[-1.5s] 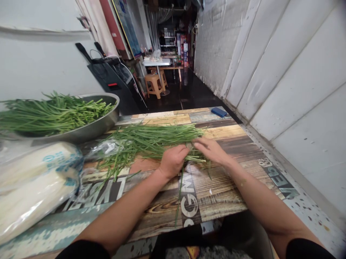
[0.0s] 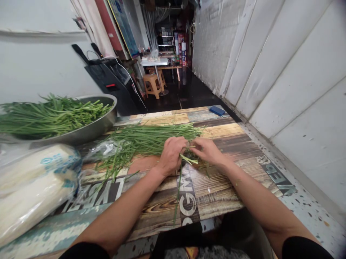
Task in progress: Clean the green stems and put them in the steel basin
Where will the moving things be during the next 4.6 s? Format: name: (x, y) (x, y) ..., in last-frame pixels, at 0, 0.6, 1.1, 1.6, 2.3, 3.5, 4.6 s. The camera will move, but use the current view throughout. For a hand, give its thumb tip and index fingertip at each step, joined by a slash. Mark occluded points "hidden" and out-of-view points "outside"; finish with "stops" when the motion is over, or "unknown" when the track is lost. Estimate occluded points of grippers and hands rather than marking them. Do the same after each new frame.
handful of green stems: (159, 149) (161, 151) (156, 151) (158, 152) (154, 150) (150, 148) (155, 150)
left hand: (183, 150)/(187, 148) (185, 154)/(189, 153) (180, 150)/(184, 148) (185, 151)/(187, 150) (177, 149)/(181, 148) (168, 142)/(170, 134) (179, 150)/(188, 146)
right hand: (191, 148)/(193, 150) (190, 153)/(194, 158) (192, 148)/(189, 140) (191, 148)/(193, 151) (206, 129)/(209, 142) (190, 141)/(192, 144) (198, 135)/(195, 140)

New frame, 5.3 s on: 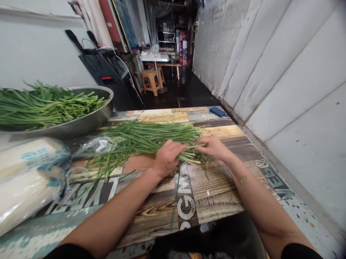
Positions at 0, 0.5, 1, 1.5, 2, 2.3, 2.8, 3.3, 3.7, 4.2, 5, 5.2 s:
handful of green stems: (154, 149) (154, 149) (153, 148) (153, 149) (153, 148) (147, 145) (153, 146) (154, 148) stops
left hand: (182, 151)/(187, 149) (179, 150)/(186, 148) (179, 150)/(186, 148) (180, 150)/(185, 149) (180, 150)/(184, 149) (168, 141)/(172, 133) (176, 146)/(183, 140) (178, 150)/(184, 143) (176, 152)/(183, 146) (175, 154)/(183, 151) stops
right hand: (196, 148)/(195, 149) (207, 128)/(205, 138) (198, 137)/(196, 138) (204, 136)/(202, 136) (191, 145)/(198, 152) (197, 138)/(199, 139) (194, 141)/(193, 142) (200, 134)/(200, 138) (203, 138)/(195, 137) (190, 144)/(191, 150) (194, 144)/(198, 150) (205, 130)/(203, 139)

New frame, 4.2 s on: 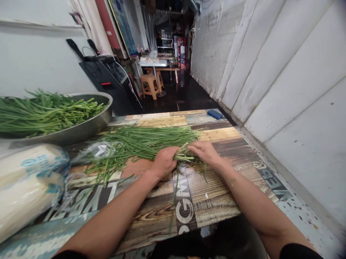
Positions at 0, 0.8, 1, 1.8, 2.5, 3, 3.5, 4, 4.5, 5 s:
left hand: (173, 157)/(181, 154) (173, 157)/(181, 153) (172, 157)/(179, 153) (173, 156)/(179, 154) (171, 146)/(174, 140) (177, 152)/(183, 148) (177, 152)/(181, 149) (177, 154)/(183, 151) (174, 155)/(181, 150) (172, 155)/(179, 149)
right hand: (188, 146)/(189, 153) (192, 147)/(196, 152) (202, 133)/(201, 142) (204, 130)/(209, 143) (187, 145)/(189, 146) (188, 147)/(187, 145) (200, 139)/(199, 141) (188, 148)/(187, 150) (195, 138)/(194, 138) (206, 131)/(212, 141)

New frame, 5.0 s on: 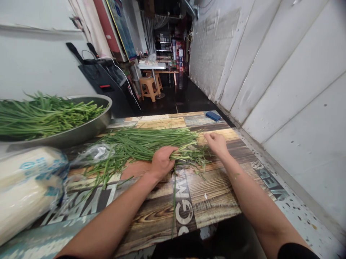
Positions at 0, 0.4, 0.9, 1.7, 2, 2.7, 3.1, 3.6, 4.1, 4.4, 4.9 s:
left hand: (171, 157)/(178, 150) (171, 155)/(177, 143) (170, 150)/(173, 146) (178, 154)/(182, 151) (178, 155)/(181, 151) (177, 153)/(181, 151) (176, 154)/(180, 151) (176, 153)/(179, 150) (175, 154)/(179, 152) (178, 155)/(182, 152) (171, 148)/(173, 143)
right hand: (204, 133)/(210, 143) (199, 134)/(200, 147) (194, 142)/(195, 145) (188, 148)/(189, 151) (193, 152)/(194, 154) (189, 143)/(193, 151) (197, 136)/(201, 142) (199, 133)/(199, 143) (189, 143)/(190, 149) (189, 146)/(193, 150) (194, 141)/(198, 145)

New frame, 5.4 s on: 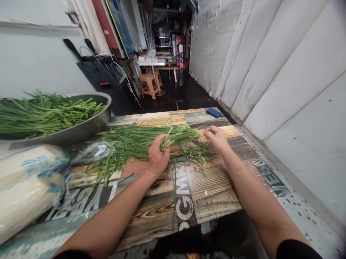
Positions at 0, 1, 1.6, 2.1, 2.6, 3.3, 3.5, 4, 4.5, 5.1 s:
handful of green stems: (147, 147) (153, 154) (147, 141) (117, 133) (143, 147) (156, 158) (150, 156) (140, 152) (141, 152) (144, 154)
left hand: (168, 142)/(168, 137) (182, 154)/(184, 159) (160, 135)/(166, 141) (123, 123)/(132, 128) (166, 144)/(166, 146) (185, 171)/(184, 170) (183, 166)/(176, 168) (166, 155)/(168, 144) (169, 156)/(173, 148) (171, 161)/(178, 151)
right hand: (204, 132)/(205, 134) (185, 152)/(194, 158) (178, 153)/(179, 151) (185, 143)/(184, 143) (183, 129)/(183, 125) (186, 143)/(185, 142) (185, 143)/(188, 143) (189, 140)/(186, 141) (185, 148)/(183, 149) (179, 155)/(177, 156)

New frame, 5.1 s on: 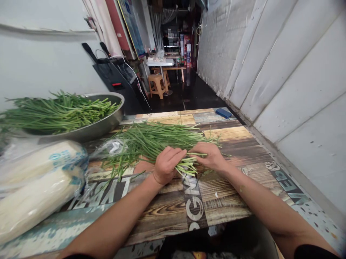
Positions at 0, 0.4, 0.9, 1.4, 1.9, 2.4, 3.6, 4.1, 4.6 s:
left hand: (182, 161)/(189, 152) (180, 158)/(186, 150) (182, 158)/(187, 150) (179, 158)/(184, 150) (182, 158)/(188, 151) (181, 157)/(188, 152) (177, 152)/(175, 143) (181, 154)/(185, 144) (179, 151)/(183, 146)
right hand: (190, 156)/(187, 156) (207, 137)/(207, 142) (190, 151)/(187, 152) (207, 132)/(208, 137) (192, 151)/(193, 155) (206, 141)/(213, 144) (201, 134)/(199, 135) (197, 145)/(196, 147) (194, 146)/(192, 143)

